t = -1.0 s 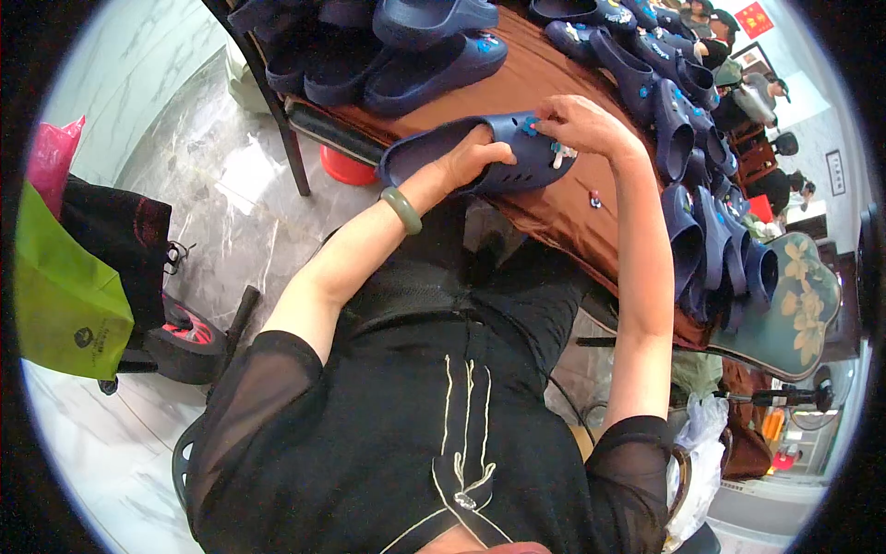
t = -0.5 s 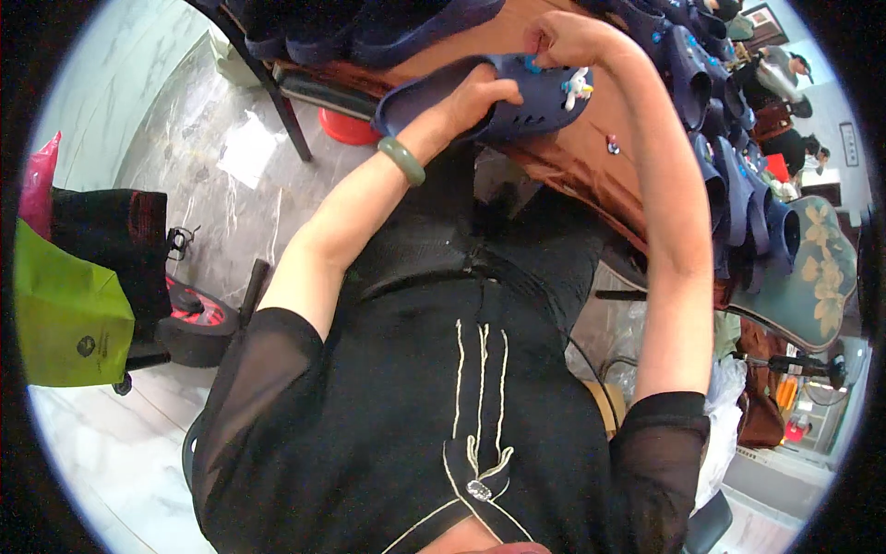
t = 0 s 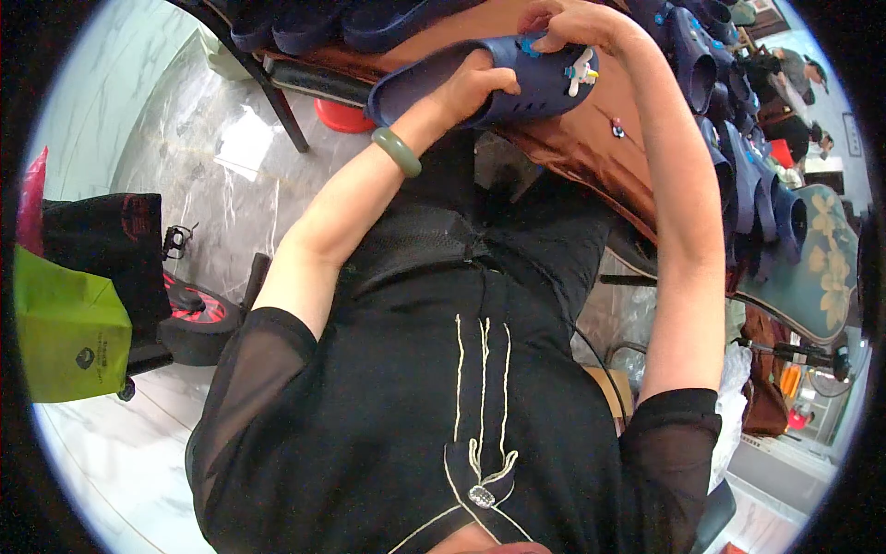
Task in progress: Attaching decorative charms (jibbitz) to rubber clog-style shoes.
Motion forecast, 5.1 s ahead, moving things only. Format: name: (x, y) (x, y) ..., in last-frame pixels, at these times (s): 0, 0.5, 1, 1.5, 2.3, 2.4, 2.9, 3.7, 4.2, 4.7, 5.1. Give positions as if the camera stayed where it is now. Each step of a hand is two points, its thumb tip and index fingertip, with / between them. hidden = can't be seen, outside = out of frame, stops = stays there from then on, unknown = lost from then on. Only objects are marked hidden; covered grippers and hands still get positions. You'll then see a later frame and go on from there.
navy clog with white character charm: (491, 83) (492, 77) (493, 76) (489, 78) (483, 73) (483, 75) (496, 71) (477, 59) (503, 55) (504, 63) (498, 59)
bright blue charm: (529, 44) (529, 44) (527, 40) (527, 36) (525, 36) (524, 36) (525, 38) (498, 30) (521, 29) (525, 30) (529, 32)
small red charm: (615, 122) (615, 122) (614, 124) (583, 63) hidden hidden hidden hidden hidden hidden hidden
left hand: (514, 83)/(533, 65) (514, 74)/(537, 61) (509, 64)/(526, 61) (512, 55)/(527, 56) (515, 44)/(521, 55) (516, 46)/(522, 59) (512, 46)/(515, 60) (477, 51)/(477, 46) (508, 73)/(503, 68) (513, 73)/(516, 65) (509, 67)/(517, 62)
right hand: (540, 50)/(526, 30) (605, 41)/(606, 37) (612, 111)/(613, 106) (570, 72)/(579, 51) (602, 110)/(605, 106) (569, 98)/(568, 91) (517, 93)/(523, 89) (493, 73)/(501, 68) (505, 73)/(511, 72) (522, 79)/(524, 75) (515, 87)/(520, 80)

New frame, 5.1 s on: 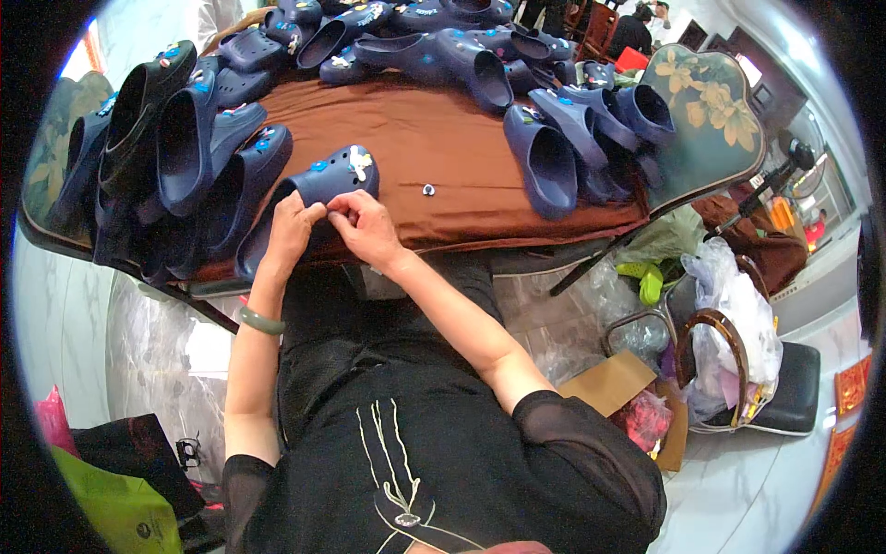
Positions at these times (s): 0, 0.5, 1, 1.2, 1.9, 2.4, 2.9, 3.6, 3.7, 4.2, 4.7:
small round blue-and-white charm: (429, 190) (428, 190) (381, 185) (357, 184) (348, 197) (344, 194) (347, 188) stops
left hand: (320, 204)/(325, 194) (327, 203)/(327, 192) (331, 200)/(336, 192) (335, 192)/(339, 198) (334, 189)/(337, 205) (337, 190)/(340, 200) (331, 179)/(336, 198) (329, 184)/(334, 193) (322, 181)/(329, 195) (325, 194)/(324, 208) (289, 264)/(272, 258)
right hand: (334, 214)/(335, 206) (431, 177)/(434, 173) (381, 190)/(385, 178) (355, 188)/(360, 176) (359, 205)/(350, 193) (355, 219)/(348, 192) (364, 197)/(351, 185) (327, 205)/(328, 183) (332, 205)/(335, 188) (346, 214)/(349, 198) (378, 195)/(375, 189)

